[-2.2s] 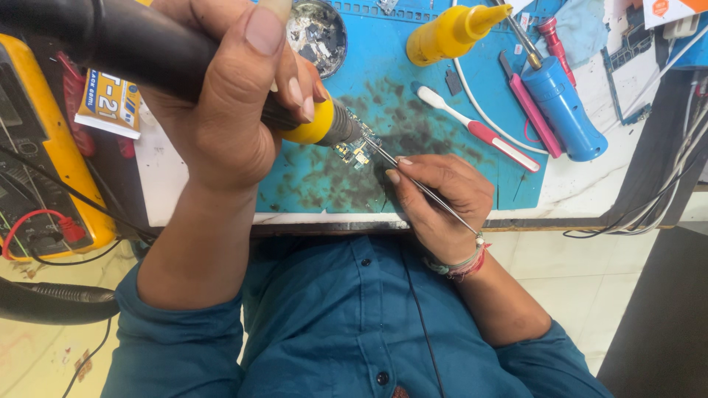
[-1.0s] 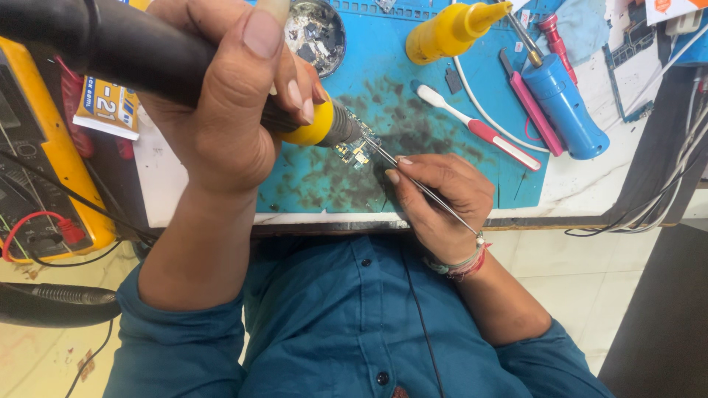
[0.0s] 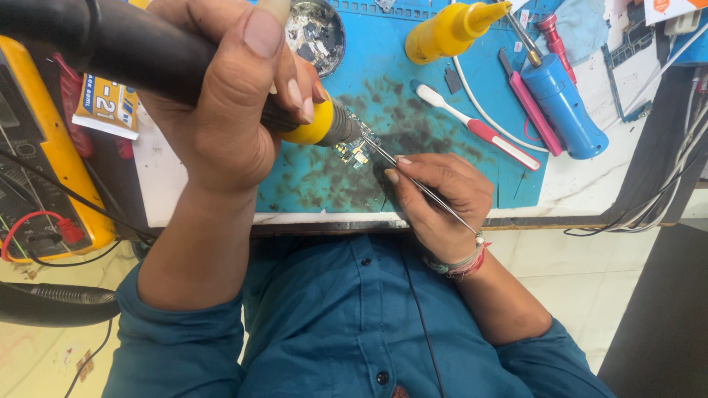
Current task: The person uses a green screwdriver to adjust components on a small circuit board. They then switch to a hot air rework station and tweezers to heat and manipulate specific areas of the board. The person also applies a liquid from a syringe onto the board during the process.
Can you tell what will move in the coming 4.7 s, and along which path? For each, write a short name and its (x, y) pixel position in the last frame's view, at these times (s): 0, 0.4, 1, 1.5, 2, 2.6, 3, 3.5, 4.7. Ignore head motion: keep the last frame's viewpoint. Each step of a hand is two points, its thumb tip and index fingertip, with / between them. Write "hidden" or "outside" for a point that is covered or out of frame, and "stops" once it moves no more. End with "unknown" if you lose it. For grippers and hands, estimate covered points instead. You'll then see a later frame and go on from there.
black and yellow hot air gun: (205, 81) (204, 80) (203, 81) (204, 81) (201, 82) (203, 82) (202, 82) (200, 84) (189, 75)
left hand: (257, 22)/(268, 75) (254, 23)/(264, 72) (256, 24)/(261, 69) (255, 25)/(262, 69) (251, 25)/(259, 70) (255, 25)/(262, 68) (252, 26)/(260, 71) (252, 28)/(257, 74) (234, 13)/(250, 67)

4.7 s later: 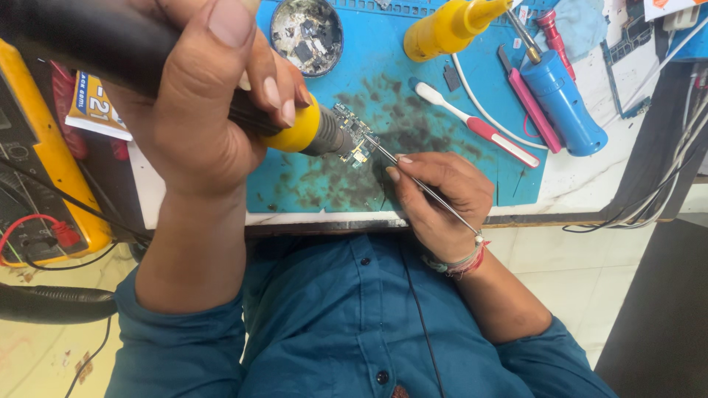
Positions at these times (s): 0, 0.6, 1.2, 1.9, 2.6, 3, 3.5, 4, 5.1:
black and yellow hot air gun: (183, 73) (186, 75) (188, 77) (223, 79) (228, 81) (228, 82) (226, 83) (182, 69) (191, 76)
metal tweezers: (421, 185) (421, 185) (424, 185) (452, 174) (442, 179) (440, 178) (441, 178) (430, 183) hidden
left hand: (228, 9)/(245, 65) (233, 18)/(251, 72) (232, 22)/(251, 77) (264, 24)/(260, 74) (289, 26)/(270, 74) (290, 26)/(275, 72) (281, 30)/(269, 74) (219, 9)/(228, 56) (237, 14)/(248, 61)
right hand: (396, 173)/(403, 161) (393, 173)/(403, 162) (397, 172)/(407, 162) (429, 159)/(441, 150) (415, 163)/(427, 152) (415, 162)/(428, 151) (416, 163)/(427, 153) (403, 175)/(411, 162) unknown

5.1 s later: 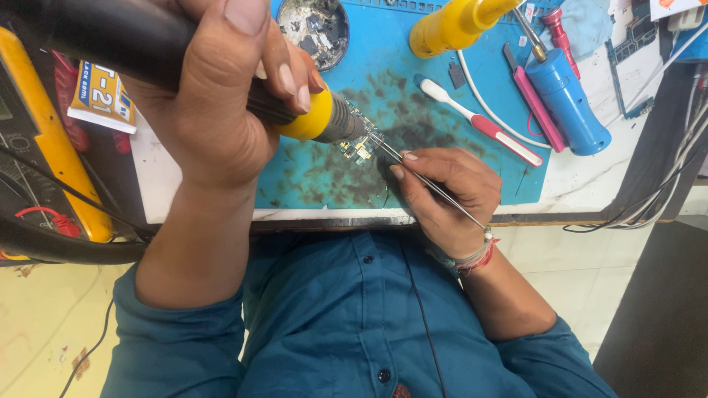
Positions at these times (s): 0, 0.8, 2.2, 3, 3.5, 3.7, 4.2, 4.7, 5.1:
metal tweezers: hidden (427, 181) hidden (430, 183) (430, 183) (428, 181) (429, 182) (438, 183) (474, 171)
left hand: (243, 1)/(253, 52) (243, 5)/(252, 52) outside/(258, 49) (249, 7)/(259, 49) (248, 5)/(260, 43) (248, 4)/(261, 44) (248, 5)/(259, 53) (240, 10)/(251, 60) (234, 13)/(247, 52)

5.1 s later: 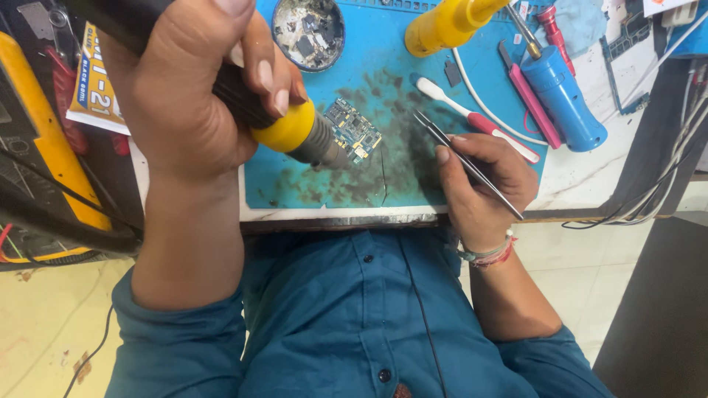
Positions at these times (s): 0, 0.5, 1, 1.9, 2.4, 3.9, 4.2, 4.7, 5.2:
black and yellow hot air gun: (194, 61) (201, 62) (203, 61) (178, 52) (182, 60) (188, 65) (188, 64) (194, 69) (194, 70)
metal tweezers: (469, 165) (457, 160) (457, 160) (423, 177) (420, 176) (421, 177) (421, 177) (418, 180) (414, 177)
left hand: (220, 6)/(234, 46) (233, 7)/(239, 47) (236, 6)/(242, 54) outside/(235, 38) outside/(231, 48) (230, 1)/(249, 47) (234, 12)/(250, 51) (239, 4)/(256, 56) (242, 6)/(254, 58)
right hand: (441, 150)/(455, 142) (432, 144)/(447, 136) (432, 144)/(445, 136) (396, 164)/(407, 154) (393, 163)/(403, 154) (395, 163)/(405, 157) (397, 164)/(406, 157) (396, 166)/(402, 162) (392, 168)/(400, 161)

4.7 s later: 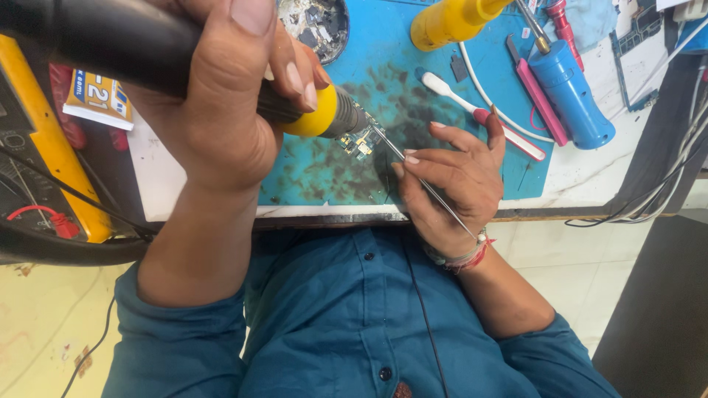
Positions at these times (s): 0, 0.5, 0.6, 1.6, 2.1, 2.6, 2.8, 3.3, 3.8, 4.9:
black and yellow hot air gun: (201, 69) (201, 69) (201, 69) (196, 71) (105, 284) hidden hidden hidden hidden hidden
metal tweezers: (425, 181) (421, 178) (421, 178) (426, 177) (438, 180) (439, 194) (436, 193) (438, 192) (437, 187) (437, 179)
left hand: (249, 1)/(265, 55) (252, 3)/(263, 57) (251, 4)/(261, 57) (242, 1)/(257, 55) outside/(57, 286) unknown
right hand: (402, 167)/(409, 163) (398, 168)/(406, 162) (398, 167)/(406, 161) (403, 165)/(412, 160) (412, 165)/(425, 162) (412, 179)/(425, 176) (412, 180)/(424, 177) (411, 180)/(425, 175) (410, 175)/(426, 167) (409, 172)/(428, 158)

